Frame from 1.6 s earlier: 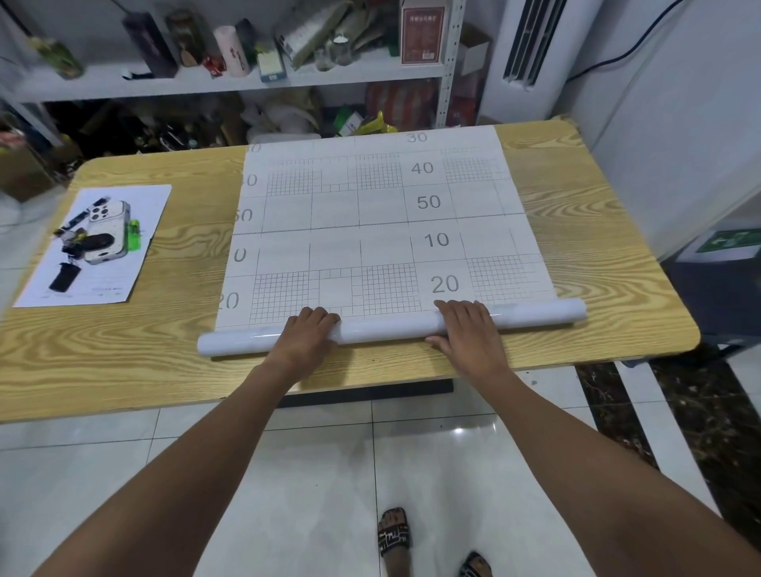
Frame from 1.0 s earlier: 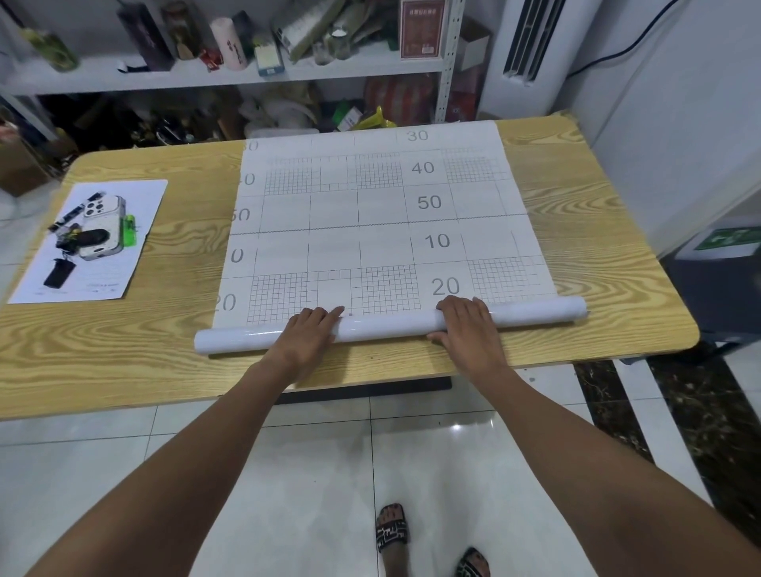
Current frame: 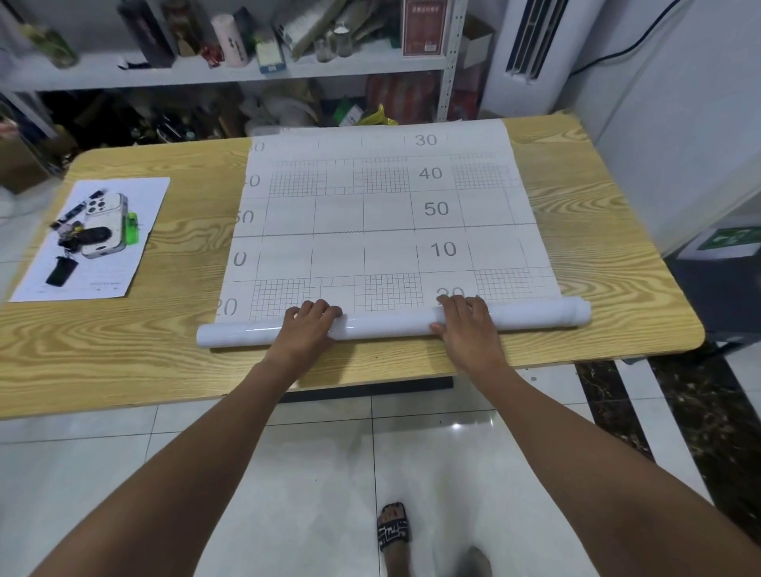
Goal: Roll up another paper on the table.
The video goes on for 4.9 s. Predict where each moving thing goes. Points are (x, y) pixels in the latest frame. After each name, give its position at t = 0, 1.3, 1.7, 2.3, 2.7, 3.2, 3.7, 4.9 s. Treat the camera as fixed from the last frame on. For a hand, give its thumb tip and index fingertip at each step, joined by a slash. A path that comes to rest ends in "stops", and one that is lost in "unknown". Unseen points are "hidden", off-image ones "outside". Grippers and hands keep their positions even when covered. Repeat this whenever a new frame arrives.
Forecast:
left hand: (325, 341)/(334, 316) (332, 337)/(340, 316) (306, 356)/(327, 324) (322, 336)/(338, 315) (327, 333)/(339, 311) (328, 325)/(341, 294) (327, 330)/(334, 311) (348, 347)/(338, 328)
right hand: (436, 327)/(448, 307) (428, 344)/(446, 318) (431, 342)/(445, 320) (436, 332)/(449, 306) (431, 339)/(446, 304) (432, 337)/(445, 300) (435, 337)/(447, 311) (428, 336)/(438, 313)

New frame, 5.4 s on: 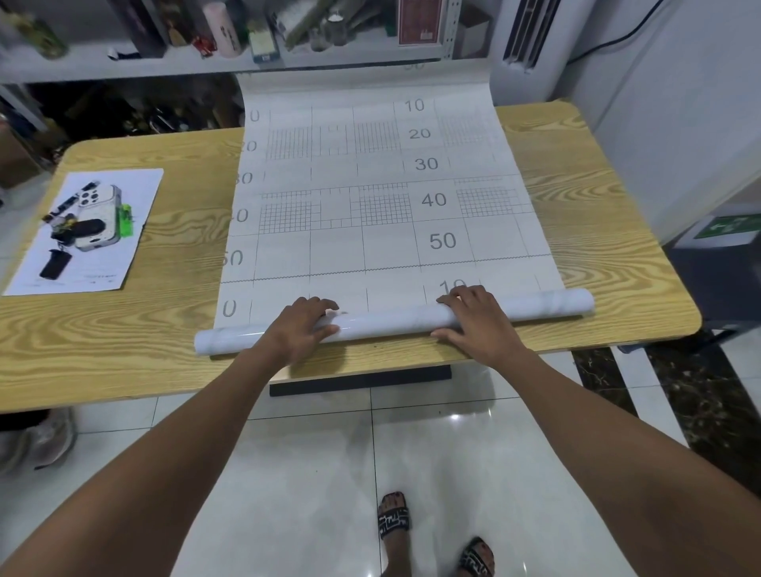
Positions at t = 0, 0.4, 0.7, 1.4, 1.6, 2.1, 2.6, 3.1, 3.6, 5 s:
left hand: (338, 325)/(337, 309) (338, 327)/(333, 302) (339, 339)/(343, 314) (343, 339)/(348, 317) (341, 338)/(346, 317) (341, 330)/(347, 314) (345, 343)/(350, 317) (347, 338)/(353, 308) (346, 332)/(348, 307) (352, 335)/(356, 315)

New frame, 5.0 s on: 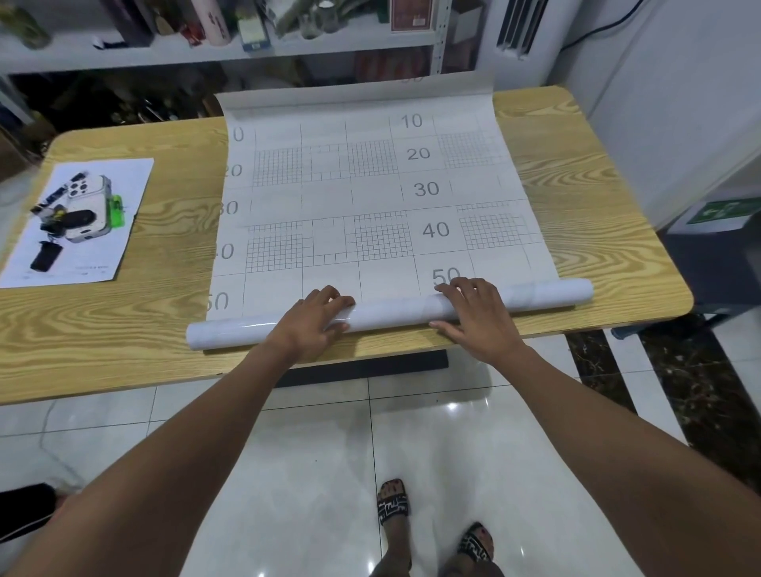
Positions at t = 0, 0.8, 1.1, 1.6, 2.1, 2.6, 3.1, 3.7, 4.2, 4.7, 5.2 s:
left hand: (348, 320)/(351, 301) (350, 320)/(349, 299) (352, 327)/(351, 300) (354, 328)/(356, 300) (350, 321)/(353, 300) (345, 341)/(349, 308) (354, 330)/(352, 299) (353, 322)/(353, 296) (348, 319)/(349, 299) (346, 327)/(347, 302) (351, 344)/(348, 313)

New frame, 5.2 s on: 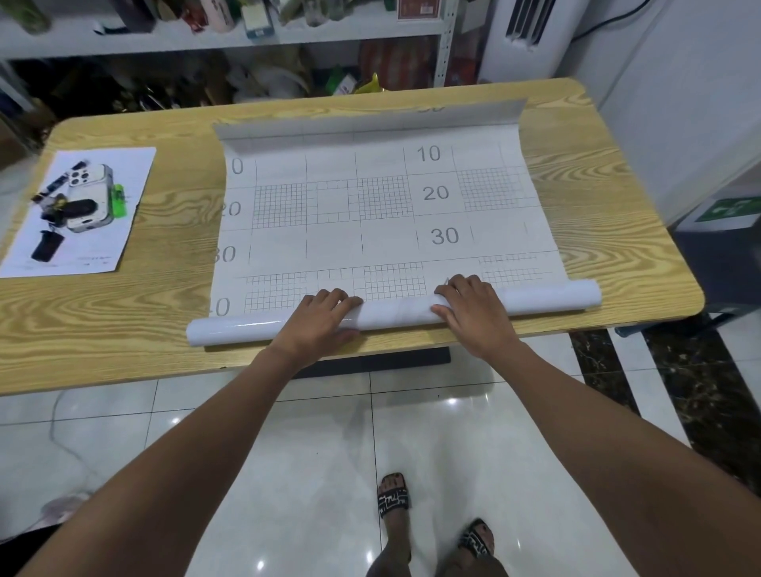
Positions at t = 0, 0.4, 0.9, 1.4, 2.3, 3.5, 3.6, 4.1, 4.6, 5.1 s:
left hand: (356, 340)/(353, 308) (359, 327)/(357, 298) (356, 319)/(359, 291) (359, 326)/(363, 301) (362, 326)/(363, 291) (362, 335)/(359, 302) (362, 336)/(359, 303) (362, 327)/(362, 298) (361, 319)/(360, 296) (359, 310)/(363, 285)
right hand: (436, 302)/(445, 298) (440, 311)/(447, 289) (439, 325)/(447, 296) (441, 320)/(446, 285) (442, 318)/(452, 289) (443, 309)/(449, 296) (443, 307)/(450, 296) (445, 303)/(449, 291) (430, 316)/(443, 291) (431, 320)/(441, 289)

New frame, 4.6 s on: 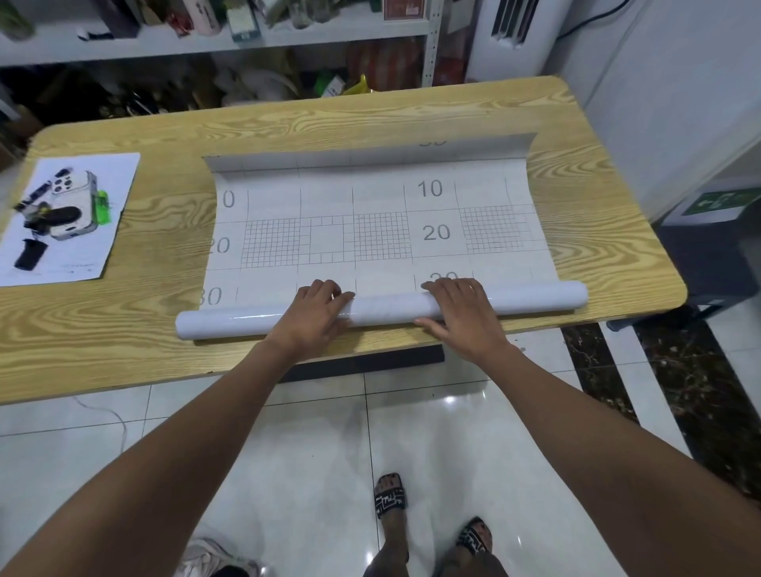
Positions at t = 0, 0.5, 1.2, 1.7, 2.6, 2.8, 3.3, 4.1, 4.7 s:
right hand: (416, 315)/(429, 290) (418, 319)/(428, 288) (416, 303)/(427, 287) (416, 295)/(427, 282) (415, 299)/(424, 283) (416, 294)/(424, 283) (419, 289)/(425, 287) (411, 306)/(422, 280) (409, 319)/(424, 292)

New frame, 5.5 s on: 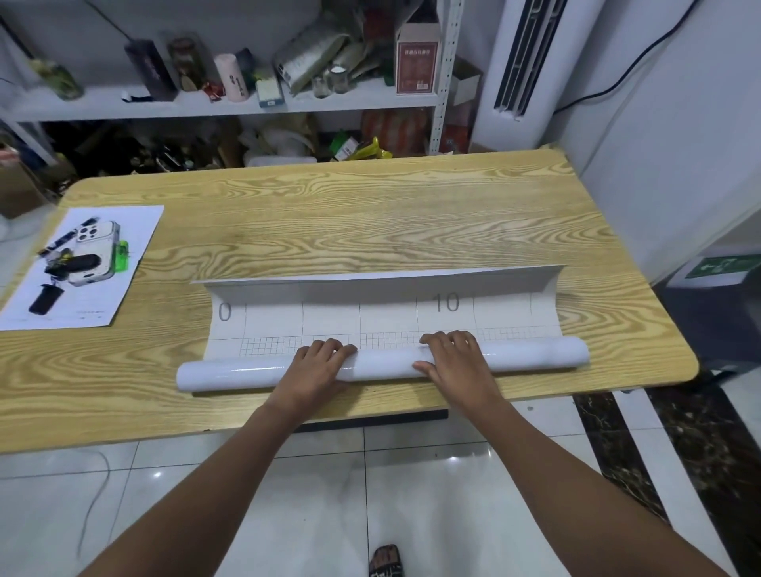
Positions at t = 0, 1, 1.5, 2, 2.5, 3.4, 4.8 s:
left hand: (338, 400)/(349, 353) (343, 357)/(345, 333) (358, 368)/(348, 339) (338, 388)/(350, 343) (337, 395)/(347, 351) (351, 366)/(353, 346) (353, 383)/(357, 351)

